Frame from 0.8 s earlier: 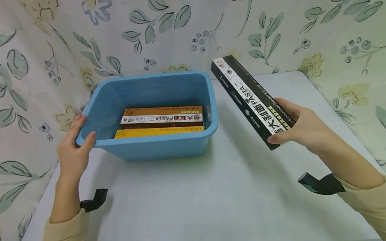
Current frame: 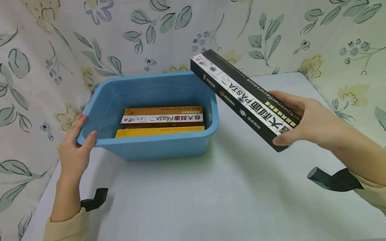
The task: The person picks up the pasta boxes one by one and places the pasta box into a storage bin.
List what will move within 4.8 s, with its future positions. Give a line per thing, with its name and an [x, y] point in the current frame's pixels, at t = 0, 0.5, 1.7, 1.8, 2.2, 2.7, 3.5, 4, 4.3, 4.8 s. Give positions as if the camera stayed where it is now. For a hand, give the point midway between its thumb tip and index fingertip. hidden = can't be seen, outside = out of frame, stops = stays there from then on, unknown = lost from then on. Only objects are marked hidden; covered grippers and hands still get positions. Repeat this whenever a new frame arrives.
black pasta box: [244, 99] [236, 96] [216, 105] [213, 106] [203, 107] [192, 108] [183, 110] [174, 113] [169, 117] [163, 120]
right hand: [273, 115] [270, 111] [253, 111] [250, 111] [239, 109] [224, 107] [213, 107] [198, 106] [190, 109] [180, 113]

